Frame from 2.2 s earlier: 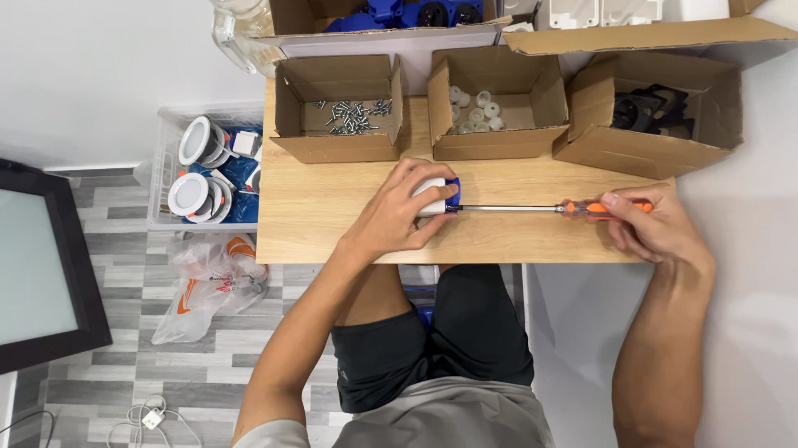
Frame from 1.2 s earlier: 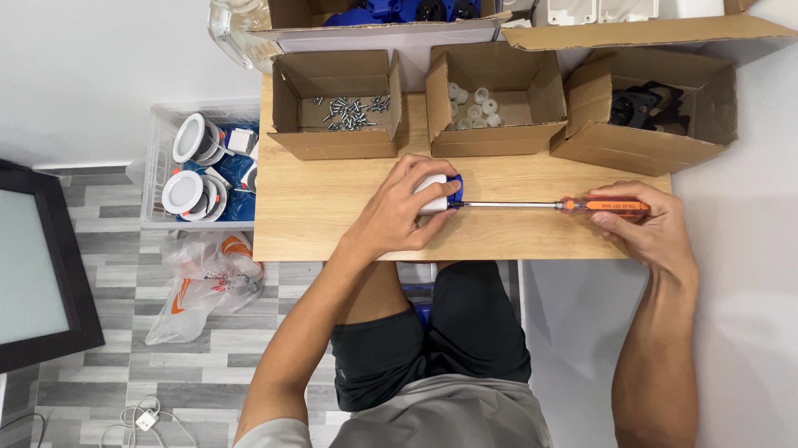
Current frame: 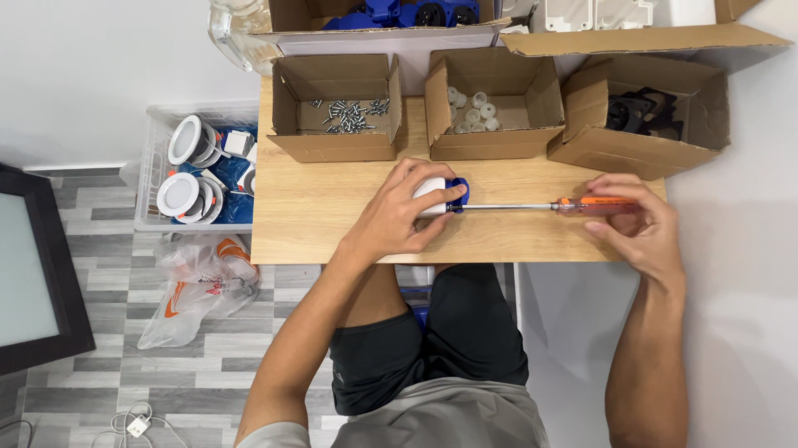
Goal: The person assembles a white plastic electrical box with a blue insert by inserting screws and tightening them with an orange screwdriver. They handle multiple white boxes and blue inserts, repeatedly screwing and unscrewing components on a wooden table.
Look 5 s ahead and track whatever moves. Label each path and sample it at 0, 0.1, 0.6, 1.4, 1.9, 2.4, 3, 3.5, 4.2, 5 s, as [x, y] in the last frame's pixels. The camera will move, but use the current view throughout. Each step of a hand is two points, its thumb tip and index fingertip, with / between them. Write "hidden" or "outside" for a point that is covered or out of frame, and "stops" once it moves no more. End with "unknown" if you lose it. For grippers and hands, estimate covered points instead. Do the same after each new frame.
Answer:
left hand: [448, 208]/[464, 192] [448, 207]/[465, 191] [448, 208]/[464, 191] [448, 207]/[465, 192] [450, 207]/[461, 192] [446, 211]/[452, 201] stops
right hand: [586, 222]/[595, 206] [595, 219]/[591, 181] [601, 213]/[608, 203] [597, 214]/[605, 205] [621, 189]/[584, 195] [597, 218]/[607, 207] [599, 203]/[596, 201] [594, 215]/[604, 197] [594, 218]/[606, 200] [591, 220]/[608, 203]

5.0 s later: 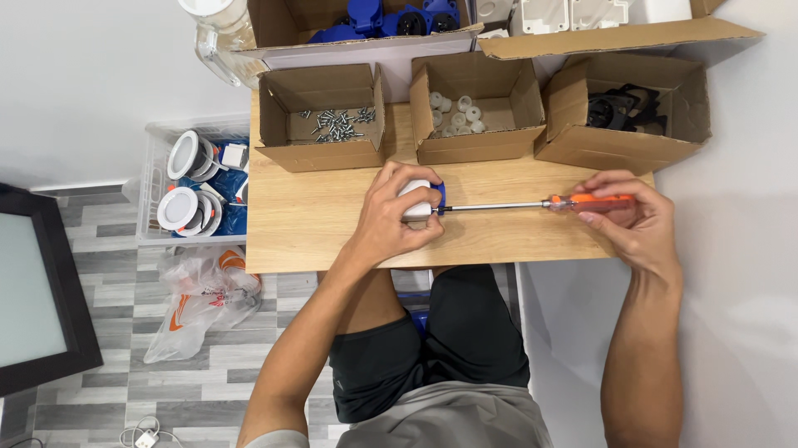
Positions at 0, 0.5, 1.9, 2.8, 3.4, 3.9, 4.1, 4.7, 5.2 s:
orange-handled screwdriver: [544, 203] [545, 203] [540, 193] [554, 186] [563, 192] [560, 203] [557, 205] [551, 209] [548, 269]
white plastic electrical box: [416, 200] [416, 200] [415, 209] [416, 199] [434, 203] [434, 206] [433, 208] [427, 211] [415, 251]
blue socket insert: [439, 198] [440, 198] [443, 209] [437, 200] [453, 197] [454, 203] [455, 203] [450, 206] [438, 245]
left hand: [432, 211]/[437, 205] [433, 210]/[438, 205] [365, 96]/[363, 90] [446, 223]/[431, 175] [453, 216]/[447, 188] [453, 221]/[452, 205] [454, 221]/[454, 205] [448, 221]/[451, 208] [436, 264]/[441, 252]
right hand: [579, 219]/[595, 201] [586, 210]/[591, 197] [576, 213]/[590, 206] [607, 189]/[614, 179] [631, 188]/[630, 183] [627, 193]/[627, 190] [624, 195]/[624, 191] [609, 184]/[607, 208] [595, 253]/[595, 286]

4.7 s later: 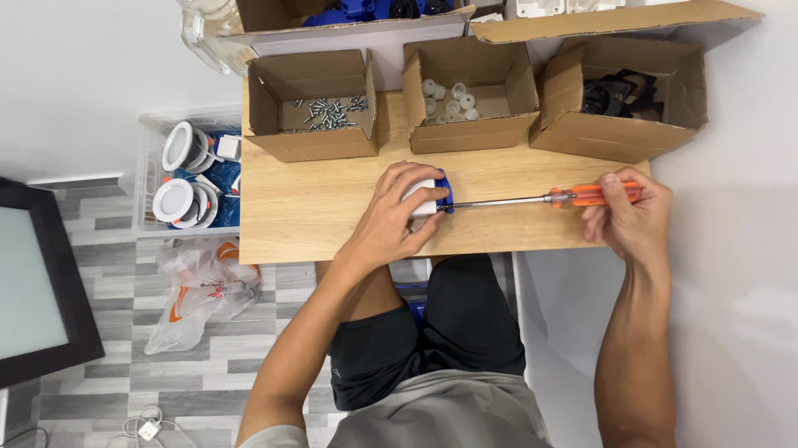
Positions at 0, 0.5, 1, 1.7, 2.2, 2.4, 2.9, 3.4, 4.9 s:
orange-handled screwdriver: [547, 198] [544, 258] [541, 273] [542, 273] [535, 270] [540, 279] [541, 272] [544, 276] [548, 268]
white plastic electrical box: [420, 199] [409, 240] [407, 247] [408, 249] [408, 249] stops
blue socket insert: [444, 194] [432, 234] [429, 240] [429, 242] [431, 242] stops
left hand: [442, 210]/[445, 196] [430, 253]/[435, 241] [424, 257]/[430, 247] [424, 259]/[431, 251] stops
right hand: [606, 172]/[603, 196] [591, 241]/[590, 275] [584, 287]/[593, 280] [591, 275]/[587, 260] [576, 293]/[580, 257] [588, 267]/[574, 273] [579, 297]/[597, 261] [587, 288]/[591, 270] [596, 283]/[597, 266]

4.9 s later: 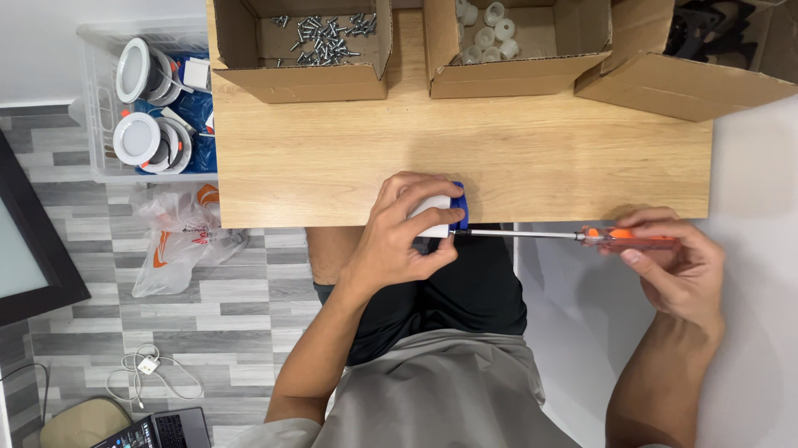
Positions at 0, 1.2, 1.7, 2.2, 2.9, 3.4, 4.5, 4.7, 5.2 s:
orange-handled screwdriver: [575, 235] [564, 249] [562, 239] [477, 213] [469, 220] [576, 170] [529, 171] stops
white plastic electrical box: [431, 217] [433, 215] [429, 198] [420, 195] [420, 195] [420, 195] [426, 193] stops
blue socket insert: [459, 209] [460, 209] [454, 187] [451, 185] [451, 185] [451, 185] [456, 191] [463, 195] [464, 192]
small metal screw: hidden [456, 231] [457, 205] [379, 155] [361, 174] [307, 97] hidden hidden hidden
left hand: [449, 229]/[459, 218] [449, 227]/[460, 217] [456, 215]/[451, 187] [378, 183]/[402, 141] [358, 170]/[377, 164] [306, 108]/[312, 83] [435, 171]/[442, 151] [433, 166]/[453, 160] [421, 166]/[443, 162]
right hand: [629, 255]/[633, 237] [610, 275]/[622, 278] [607, 274]/[621, 271] [526, 261]/[529, 236] [515, 264]/[506, 234] [623, 224]/[629, 196] [531, 214]/[539, 187] [461, 231]/[472, 173] [450, 224]/[459, 160]

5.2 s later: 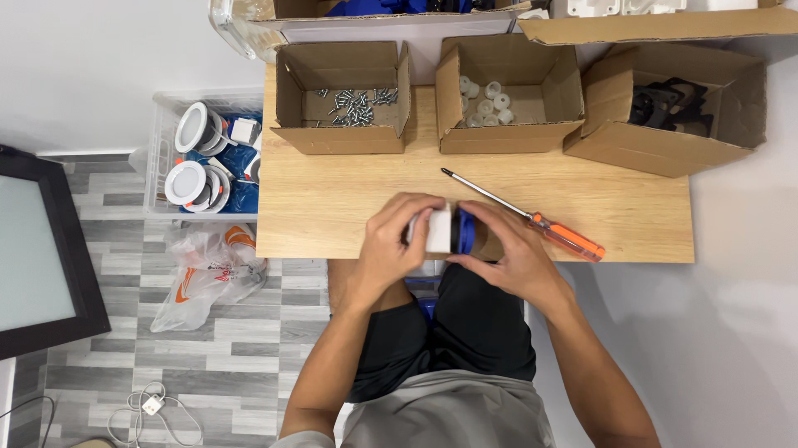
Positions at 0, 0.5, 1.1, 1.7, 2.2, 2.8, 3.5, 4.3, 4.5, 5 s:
orange-handled screwdriver: [525, 215] [525, 215] [525, 215] [525, 215] [525, 215] [525, 215] [525, 215] [530, 291] [521, 304] [522, 299]
white plastic electrical box: [431, 230] [423, 214] [414, 195] [414, 195] [414, 195] [407, 194] [384, 178] stops
blue socket insert: [464, 231] [476, 234] [482, 240] [478, 239] [472, 240] [473, 240] [479, 226] [452, 236] stops
black rubber gasket: hidden [469, 238] [477, 246] [578, 193] hidden hidden hidden hidden hidden hidden
left hand: [427, 207]/[445, 204] [451, 204]/[456, 194] [479, 218]/[477, 218] [559, 183]/[549, 177] [648, 152]/[623, 142] [427, 213]/[418, 197] [496, 250]/[490, 194] [483, 247]/[475, 219] [482, 243]/[479, 221] [467, 245]/[476, 220]
right hand: [452, 259]/[460, 204] [463, 262]/[484, 213] [469, 265]/[496, 214] [469, 267]/[491, 208] [463, 269]/[485, 211] [461, 269]/[481, 216] [488, 244]/[520, 215] [548, 318]/[547, 286] [532, 335]/[531, 310] [536, 327]/[532, 310]

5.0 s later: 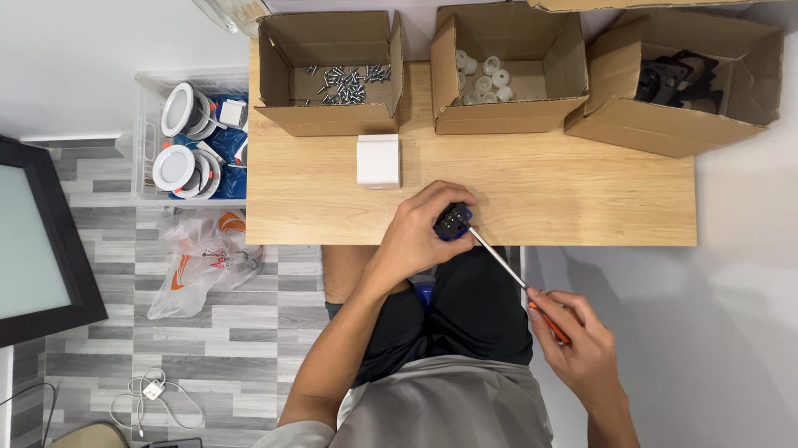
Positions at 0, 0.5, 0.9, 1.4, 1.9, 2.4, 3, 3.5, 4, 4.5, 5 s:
orange-handled screwdriver: [521, 284] [510, 289] [509, 295] [511, 295] [510, 287] [502, 297] [502, 293] [505, 298] [506, 293] [495, 290] [516, 298]
left hand: [465, 229]/[474, 203] [466, 230]/[468, 215] [464, 235]/[467, 217] [463, 236]/[466, 216] [469, 234]/[465, 218] stops
right hand: [535, 312]/[531, 295] [518, 319]/[516, 290] [519, 323]/[509, 292] [519, 323]/[517, 293] [520, 306]/[517, 290] [514, 322]/[509, 293] [510, 318]/[507, 290] [514, 326]/[512, 298] [515, 312]/[514, 295] [499, 322]/[498, 294] [519, 334]/[516, 303]

